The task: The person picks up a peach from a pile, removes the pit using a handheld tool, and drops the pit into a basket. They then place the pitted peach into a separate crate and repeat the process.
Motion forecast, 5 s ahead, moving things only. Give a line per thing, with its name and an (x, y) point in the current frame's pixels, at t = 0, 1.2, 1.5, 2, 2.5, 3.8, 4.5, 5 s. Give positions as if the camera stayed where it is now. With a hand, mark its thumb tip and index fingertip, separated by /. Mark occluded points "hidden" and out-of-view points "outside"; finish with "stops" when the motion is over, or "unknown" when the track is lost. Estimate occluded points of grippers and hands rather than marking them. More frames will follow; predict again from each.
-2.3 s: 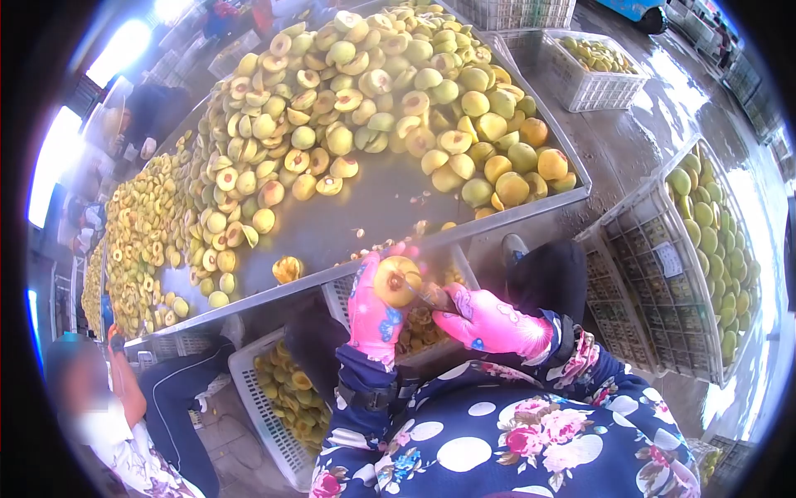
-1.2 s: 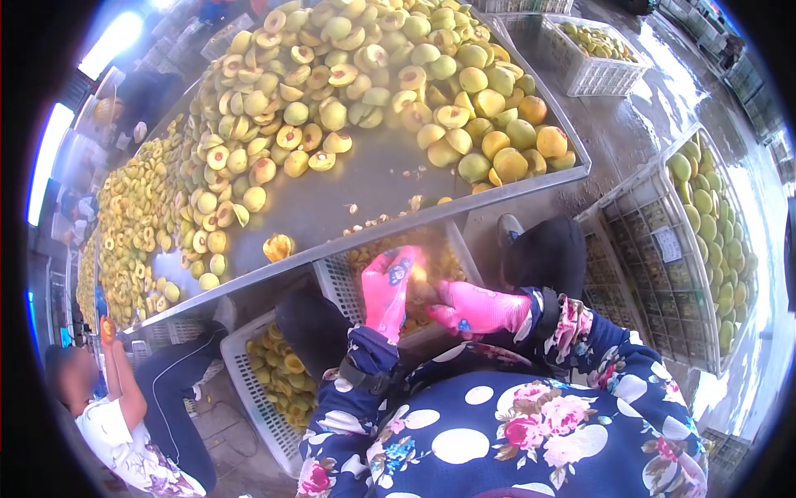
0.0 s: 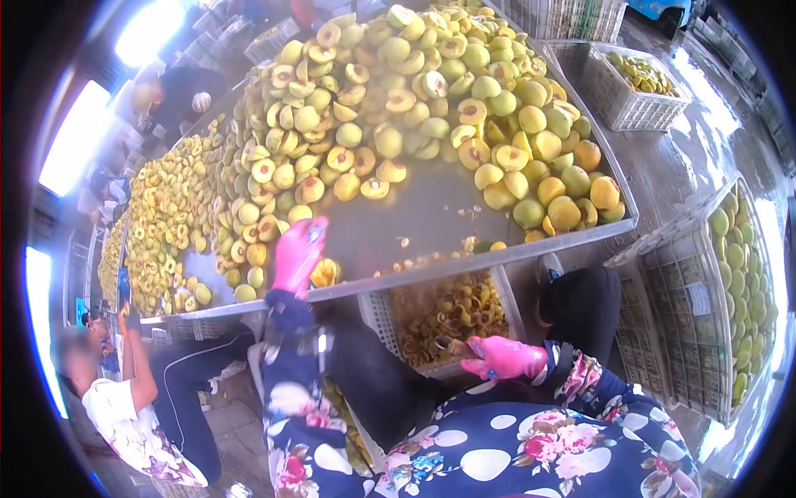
metal pitting tool: (458, 347) (460, 329) (460, 333) (459, 343) (441, 351) (476, 313) (462, 312) (461, 318)
yellow peach half: (374, 188) (429, 317) (437, 325) (448, 324) (431, 327) hidden hidden hidden
yellow peach half: (391, 172) (391, 172) (391, 172) (391, 172) (391, 172) (422, 166) (436, 310) (461, 314)
left hand: (322, 223)/(323, 227) (403, 293)/(436, 284) (407, 302)/(441, 292) (432, 298)/(453, 304) (401, 308)/(430, 301) (393, 166)/(409, 166) (405, 266)/(440, 259) (444, 279)/(457, 274)
right hand: (464, 366)/(476, 362) (463, 354)/(467, 349) (460, 358)/(463, 354) (463, 363)/(474, 360) (452, 365)/(451, 387) (484, 328)/(489, 327) (466, 338)/(472, 317) (474, 341)/(477, 326)

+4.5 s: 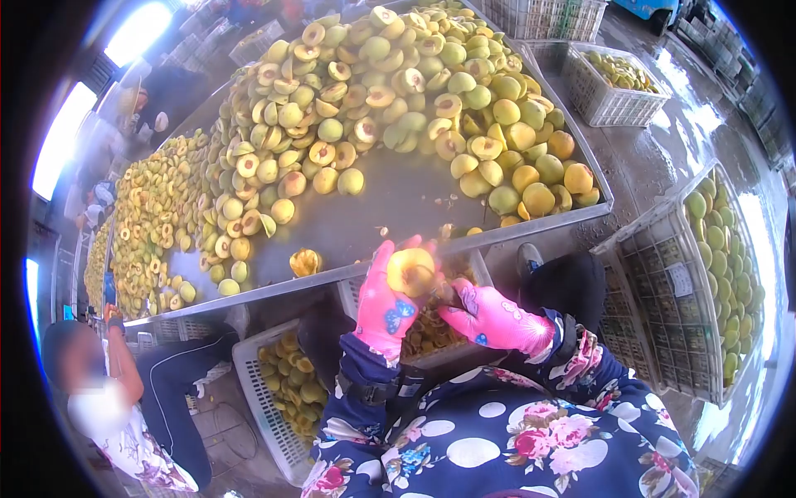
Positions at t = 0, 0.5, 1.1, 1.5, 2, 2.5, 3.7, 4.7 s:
metal pitting tool: (440, 291) (440, 300) (437, 314) (434, 332) (438, 334) (443, 292) (441, 318) (413, 336)
yellow peach half: (410, 271) (434, 277) (434, 291) (328, 310) hidden hidden hidden hidden
yellow peach half: (351, 182) (351, 182) (351, 182) (351, 182) (351, 182) (366, 202) (431, 296) (307, 328)
left hand: (383, 246)/(417, 239) (422, 258)/(434, 256) (414, 274)/(431, 266) (305, 291)/(314, 280) (331, 201)/(321, 190) (349, 186)/(373, 183) (420, 277)/(436, 279) (279, 317)/(294, 302)
right hand: (445, 316)/(450, 297) (454, 322)/(457, 307) (452, 328)/(450, 354) (442, 351)/(442, 362) (448, 349)/(455, 338) (453, 310)/(450, 312) (448, 336)/(455, 326) (429, 361)/(431, 368)

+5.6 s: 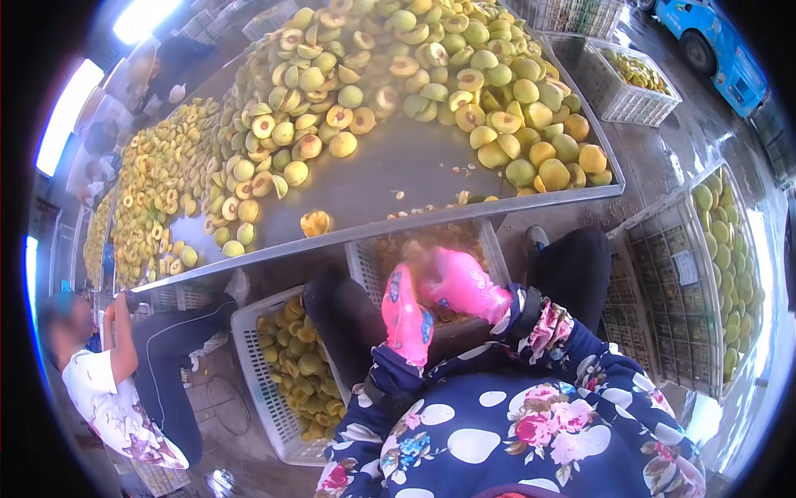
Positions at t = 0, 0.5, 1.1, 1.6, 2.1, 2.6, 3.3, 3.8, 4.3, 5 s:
metal pitting tool: (420, 263) (415, 273) (414, 287) (438, 249) (407, 298) (440, 295) (511, 269) (496, 239) (474, 253) (477, 263)
yellow peach half: (412, 281) (390, 288) (399, 285) (365, 306) (395, 301) (281, 337) hidden hidden hidden hidden
yellow peach half: (483, 137) (483, 137) (483, 137) (483, 137) (483, 137) (483, 137) (487, 134) (444, 200) (452, 237) (463, 254)
left hand: (400, 268)/(413, 261) (385, 282)/(376, 265) (394, 286)/(405, 272) (340, 293)/(357, 280) (378, 289)/(400, 282) (275, 327)/(275, 312) (499, 136)/(486, 123) (440, 181)/(453, 179) (427, 223)/(451, 215) (452, 253)/(465, 239)
right hand: (420, 284)/(432, 267) (422, 287)/(425, 281) (414, 306)/(405, 282) (439, 272)/(449, 259) (412, 322)/(391, 302) (454, 309)/(455, 293) (515, 285)/(506, 277) (500, 258)/(487, 251) (479, 272)/(471, 270) (471, 285)/(475, 266)

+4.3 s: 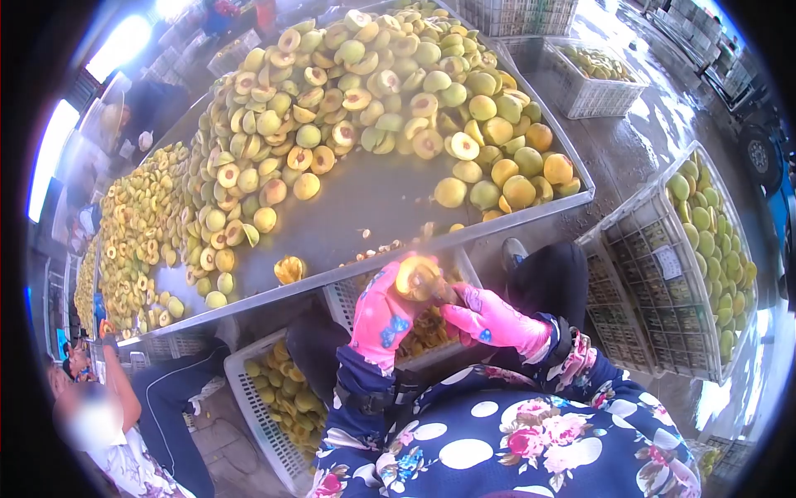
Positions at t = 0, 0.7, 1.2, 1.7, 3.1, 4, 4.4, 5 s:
metal pitting tool: (439, 291) (443, 301) (451, 296) (438, 276) (428, 336) (422, 338) stops
yellow peach half: (417, 276) (434, 290) (420, 298) (412, 313) (419, 319) (417, 318) (418, 316) hidden
left hand: (389, 267)/(413, 254) (418, 293)/(431, 275) (407, 304)/(397, 269) (407, 311)/(415, 294) (408, 300)/(417, 298) (401, 299)/(417, 297) (402, 298)/(418, 296) (267, 321)/(247, 312)
right hand: (445, 311)/(439, 307) (439, 324)/(441, 304) (444, 313)/(441, 297) (441, 312)/(440, 278) (433, 355)/(441, 353) (430, 353)/(436, 371) (434, 353)/(436, 370) (427, 351)/(435, 353)

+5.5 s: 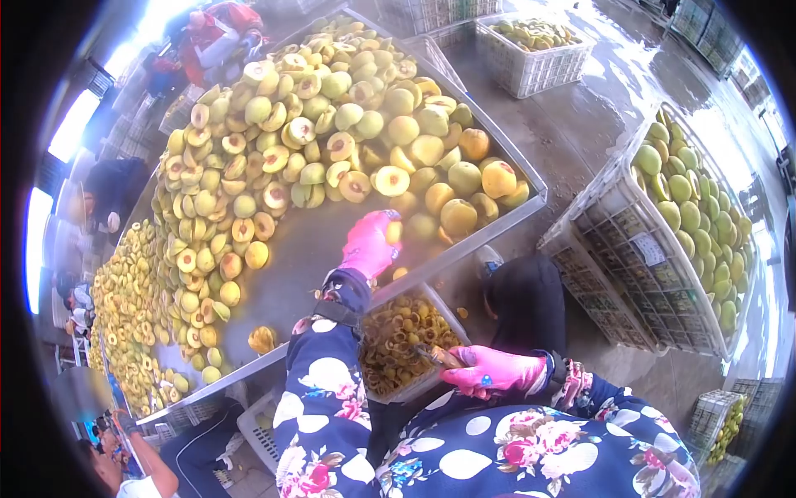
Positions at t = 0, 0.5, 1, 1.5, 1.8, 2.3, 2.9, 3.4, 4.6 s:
metal pitting tool: (440, 357) (419, 340) (389, 327) (394, 344) (388, 381) (392, 375) (398, 369) (396, 370) (391, 379)
yellow peach half: (392, 232) (359, 325) (386, 357) (401, 373) (380, 356) (371, 367) (382, 366) (381, 361) (379, 369)
left hand: (402, 244)/(393, 216) (328, 307)/(367, 296) (360, 336)/(387, 336) (372, 353)/(393, 349) (356, 345)/(380, 337) (337, 354)/(362, 337) (357, 351)/(369, 342) (362, 346)/(366, 342) (367, 353)/(362, 349)
right hand: (444, 376)/(449, 378) (419, 363)/(414, 356) (395, 353)/(391, 335) (404, 373)/(401, 362) (392, 408)/(390, 383) (402, 394)/(406, 377) (415, 388)/(415, 376) (411, 382)/(415, 373) (397, 398)/(405, 398)

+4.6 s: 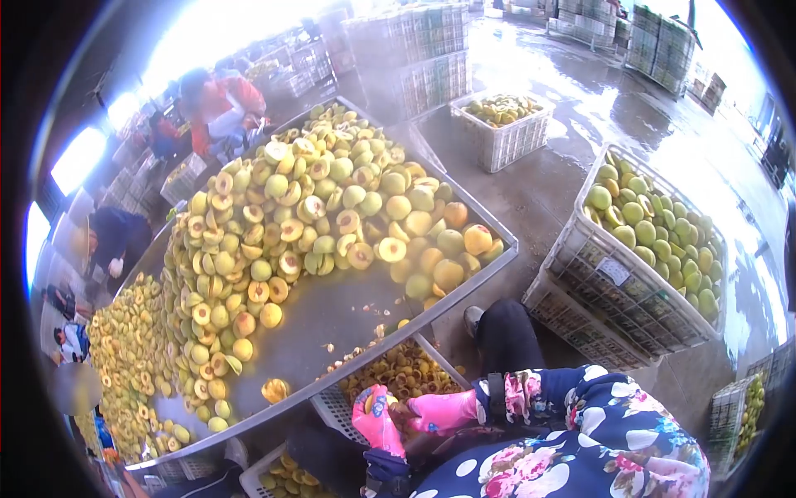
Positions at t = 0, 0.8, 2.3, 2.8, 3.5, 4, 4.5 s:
metal pitting tool: (402, 412) (388, 435) (399, 370) (402, 380) (385, 395) (413, 393) (466, 338)
yellow peach half: (391, 403) (355, 418) hidden hidden hidden hidden hidden
yellow peach half: (392, 249) (392, 249) (371, 360) (384, 369) (371, 383) hidden hidden
left hand: (379, 389)/(374, 387) (330, 409)/(337, 401) (351, 344)/(373, 333) (365, 354)/(382, 348) (341, 375)/(355, 365) (285, 366)/(279, 350) (402, 258)/(387, 250)
right hand: (409, 428)/(416, 429) (406, 448)/(413, 456) (409, 390)/(414, 377) (416, 397)/(404, 376) (400, 409)/(406, 425) (429, 404)/(435, 405) (468, 349)/(470, 355)

